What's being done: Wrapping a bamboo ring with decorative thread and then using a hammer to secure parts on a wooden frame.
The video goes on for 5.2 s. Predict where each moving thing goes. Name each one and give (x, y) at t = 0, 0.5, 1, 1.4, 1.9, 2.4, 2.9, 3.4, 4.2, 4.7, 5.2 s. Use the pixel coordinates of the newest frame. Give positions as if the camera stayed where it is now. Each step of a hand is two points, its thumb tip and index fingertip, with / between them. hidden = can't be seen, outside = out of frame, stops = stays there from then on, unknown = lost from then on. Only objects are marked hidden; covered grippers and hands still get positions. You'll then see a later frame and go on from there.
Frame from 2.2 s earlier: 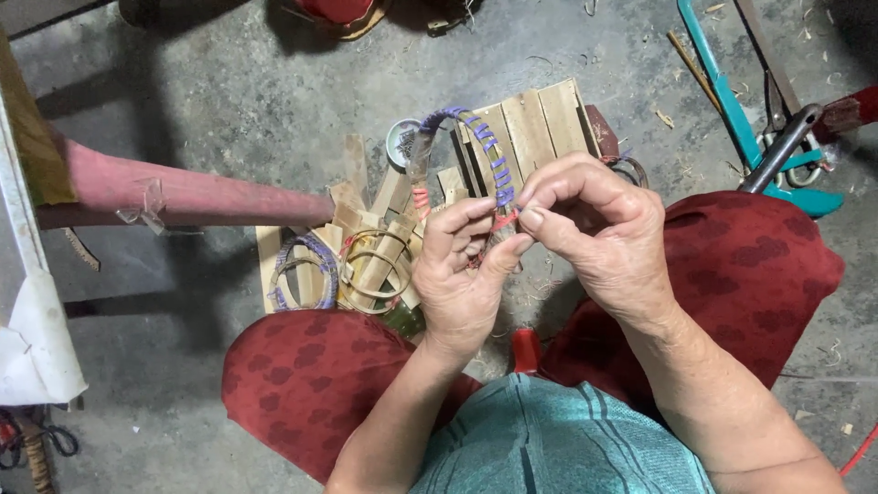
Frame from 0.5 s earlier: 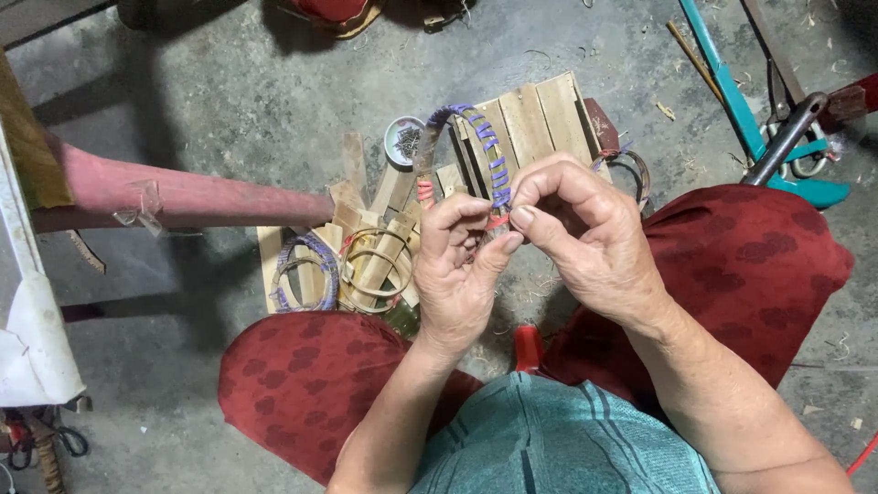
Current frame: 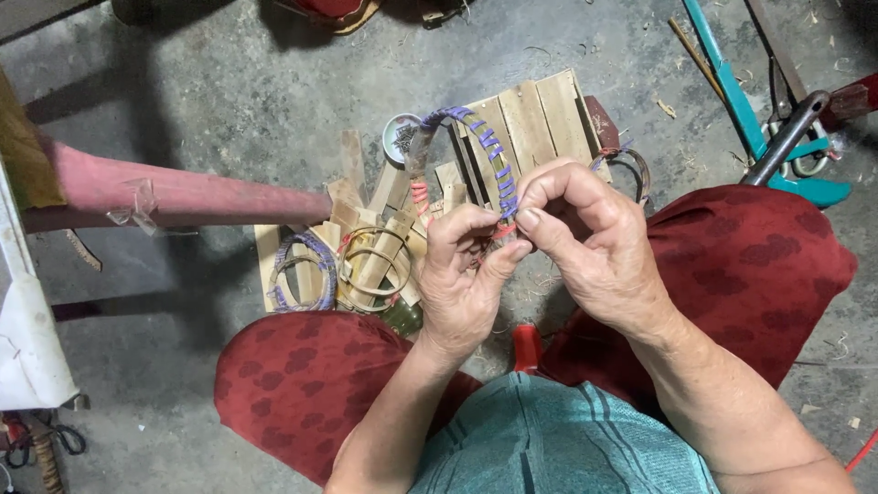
bamboo ring densely wrapped in purple and red thread: (462, 178) (460, 178) (483, 172) (496, 176) (485, 177) (474, 172) (478, 172) (500, 181) (511, 182) (536, 187) (538, 181)
left hand: (523, 252)/(486, 215) (521, 251)/(483, 215) (513, 247)/(490, 189) (496, 241)/(495, 204) (492, 231)/(506, 224) (490, 238)/(488, 210) (494, 236)/(501, 203) (477, 236)/(491, 211) (474, 231)/(481, 217) (486, 224)/(502, 202) (508, 243)/(491, 209)
right hand: (525, 220)/(525, 220) (519, 221)/(521, 213) (527, 212)/(526, 215) (515, 220)/(524, 224) (509, 224)/(518, 222) (510, 230)/(513, 227) (516, 226)/(519, 224) (512, 235)/(516, 228) (510, 238)/(513, 234) (510, 233)/(517, 229) (531, 229)/(539, 225)

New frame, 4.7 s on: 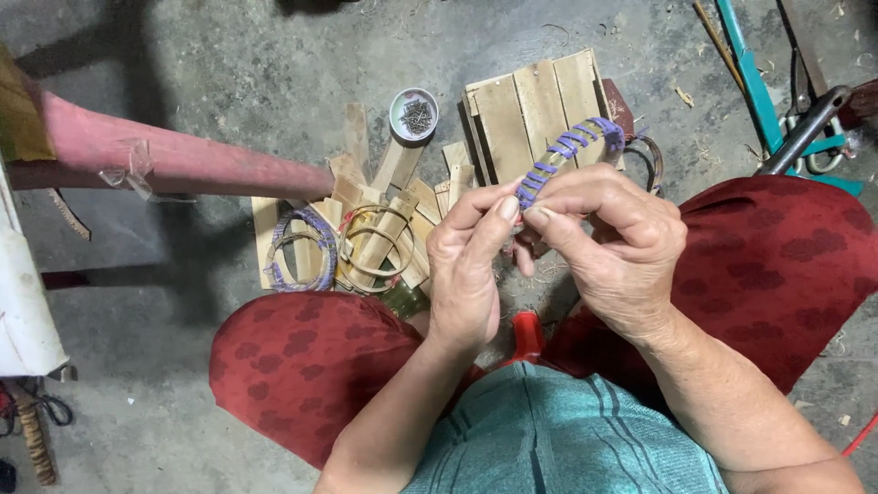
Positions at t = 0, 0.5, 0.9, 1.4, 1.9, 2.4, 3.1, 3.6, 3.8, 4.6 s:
bamboo ring densely wrapped in purple and red thread: (565, 172) (568, 165) (569, 162) (575, 163) (558, 156) (562, 157) (565, 158) (541, 153) (514, 147) (532, 143)
left hand: (509, 209)/(526, 186) (532, 230)/(514, 193) (536, 230)/(521, 199) (533, 227)/(520, 199) (527, 225)/(510, 198) (534, 230)/(517, 204) (531, 231)/(530, 182) (533, 227)/(519, 190) (540, 231)/(513, 201) (509, 212)/(499, 160)
right hand: (533, 219)/(541, 215) (555, 217)/(565, 213) (560, 219)/(575, 216) (557, 219)/(572, 212) (543, 221)/(555, 211) (555, 218)/(566, 209) (553, 218)/(564, 211) (545, 217)/(556, 216) (547, 216)/(556, 214) (520, 225)/(535, 188)

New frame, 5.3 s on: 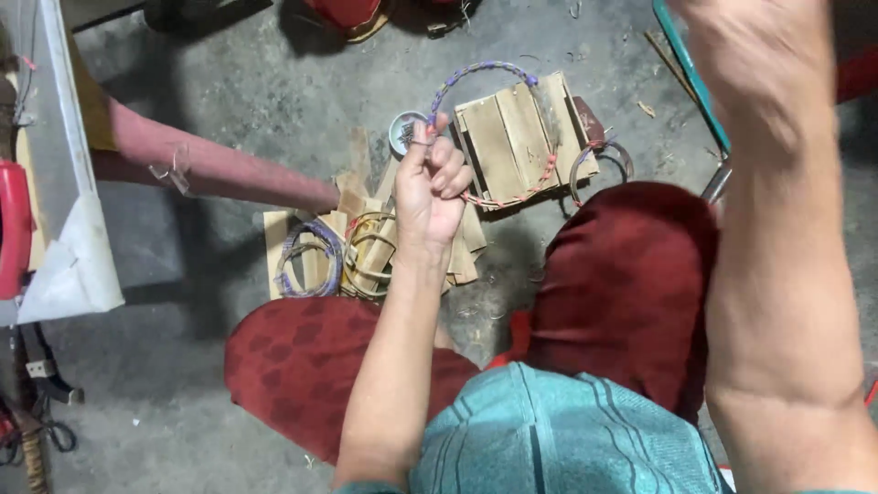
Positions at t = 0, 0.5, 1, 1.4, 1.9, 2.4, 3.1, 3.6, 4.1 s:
bamboo ring densely wrapped in purple and red thread: (492, 134) (514, 110) (477, 185) (473, 190) (489, 193) stops
bamboo ring with sparse purple thread and red ties: (601, 174) (601, 174) (585, 183) (578, 163) (559, 161) (568, 197) (558, 158) (563, 139) (561, 132)
left hand: (415, 128)/(440, 119) (451, 67)/(472, 88) (437, 139)/(446, 149) (465, 156)/(445, 135) (527, 149)/(523, 142) (534, 183)/(537, 173) (520, 153)/(523, 143) (537, 137)/(539, 124) (552, 134)/(553, 122)
right hand: outside (515, 19)/(497, 29) (597, 175)/(587, 146) (605, 141)/(604, 155) (578, 133)/(571, 128) (572, 153)/(570, 169) (599, 112)/(576, 113) (580, 130)/(586, 91) (586, 118)/(590, 117)

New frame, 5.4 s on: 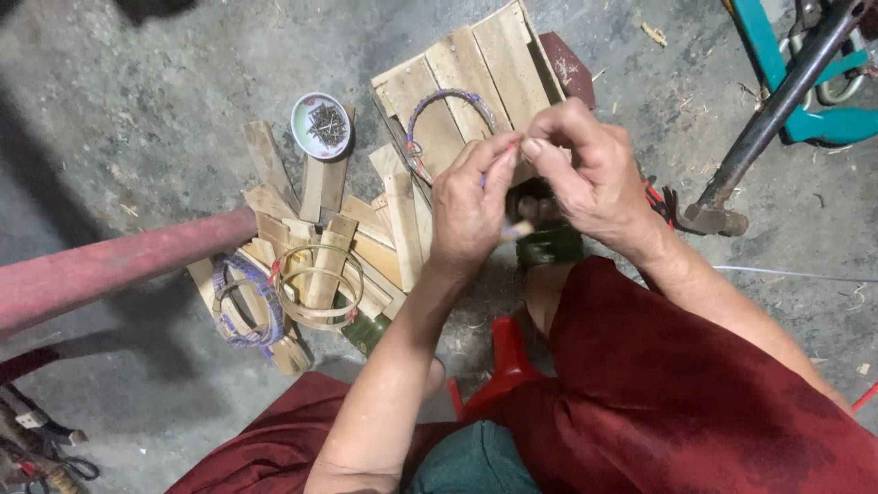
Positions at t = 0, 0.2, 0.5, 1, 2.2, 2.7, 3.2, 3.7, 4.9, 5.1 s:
bamboo ring with sparse purple thread and red ties: (528, 185) (539, 196) (512, 150) (494, 182) hidden outside outside (454, 421) (459, 436) (505, 462)
left hand: (512, 155)/(522, 132) (497, 139)/(512, 136) (428, 132)/(450, 119) (360, 221)/(397, 188) outside outside outside (328, 424)/(331, 384) (429, 466)/(412, 420) (403, 454)/(401, 415)
right hand: (528, 140)/(529, 147) (521, 89)/(521, 93) (581, 111)/(562, 54) (597, 127)/(554, 59) outside outside (487, 434)/(527, 445) outside (431, 478)/(431, 478) outside/(440, 493)

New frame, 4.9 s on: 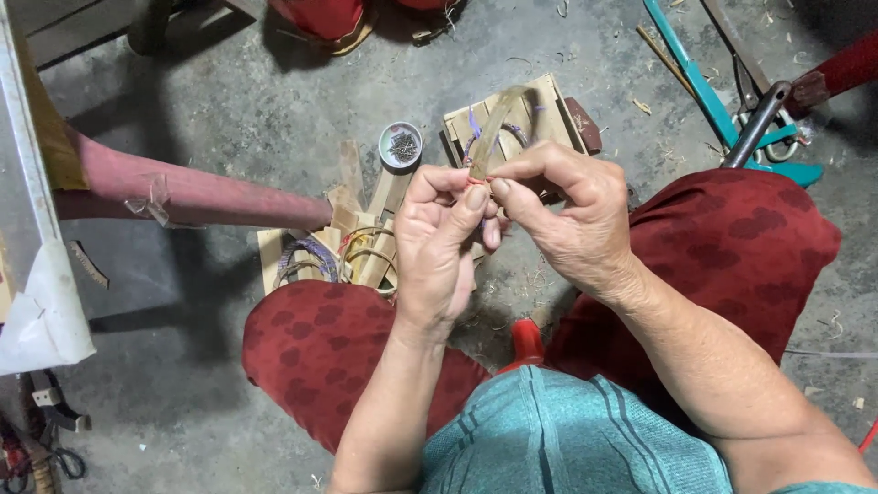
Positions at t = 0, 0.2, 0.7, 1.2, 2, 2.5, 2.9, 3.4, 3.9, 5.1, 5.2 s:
bamboo ring with sparse purple thread and red ties: (505, 148) (530, 164) (553, 169) (552, 156) (552, 141) (566, 155) (568, 168) (587, 187) (588, 199) (497, 158) (447, 142)
left hand: (482, 192)/(471, 179) (466, 189)/(465, 173) (480, 202)/(479, 185) (488, 199)/(487, 183) (502, 210)/(486, 193) (499, 211)/(495, 184) (476, 201)/(478, 181) (484, 200)/(490, 167) (477, 195)/(498, 189) (479, 181)/(472, 172) (489, 195)/(477, 180)
right hand: (486, 182)/(486, 182) (495, 188)/(493, 176) (496, 205)/(499, 193) (515, 183)/(519, 191) (523, 206)/(530, 202) (527, 200)/(525, 189) (510, 206)/(517, 191) (533, 182)/(524, 146) (553, 167)/(521, 152) (532, 179)/(520, 185) (543, 186)/(534, 186)

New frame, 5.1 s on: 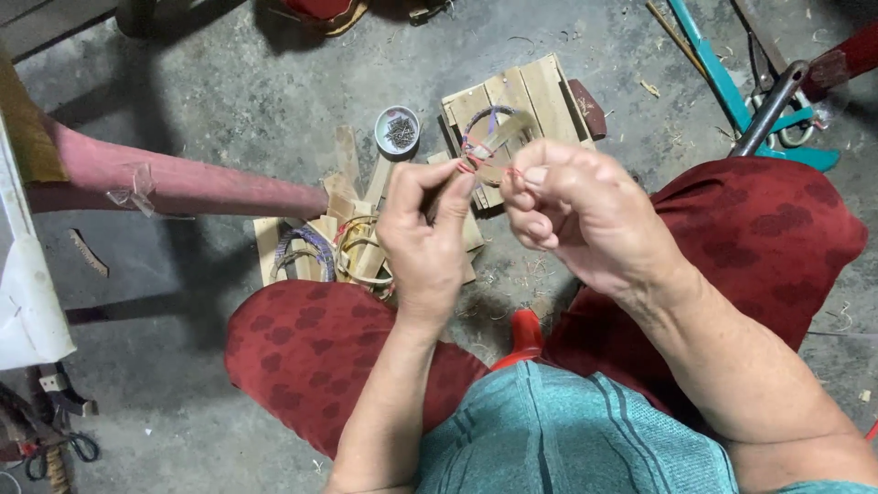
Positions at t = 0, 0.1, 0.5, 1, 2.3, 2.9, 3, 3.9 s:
bamboo ring with sparse purple thread and red ties: (491, 148) (439, 132) (423, 139) (426, 132) (449, 157) (470, 147) (478, 144) (468, 179)
left hand: (472, 173)/(465, 163) (483, 187)/(471, 172) (481, 183)/(480, 167) (454, 175)/(456, 158) (471, 194)/(468, 168) (478, 194)/(472, 157) (461, 198)/(466, 160) (500, 223)/(504, 204)
right hand: (528, 171)/(515, 177) (539, 178)/(530, 178) (531, 179)/(521, 179) (528, 152)/(514, 112) (479, 193)/(463, 162) (480, 185)/(480, 188) (482, 186)/(482, 189) (519, 190)/(508, 194)

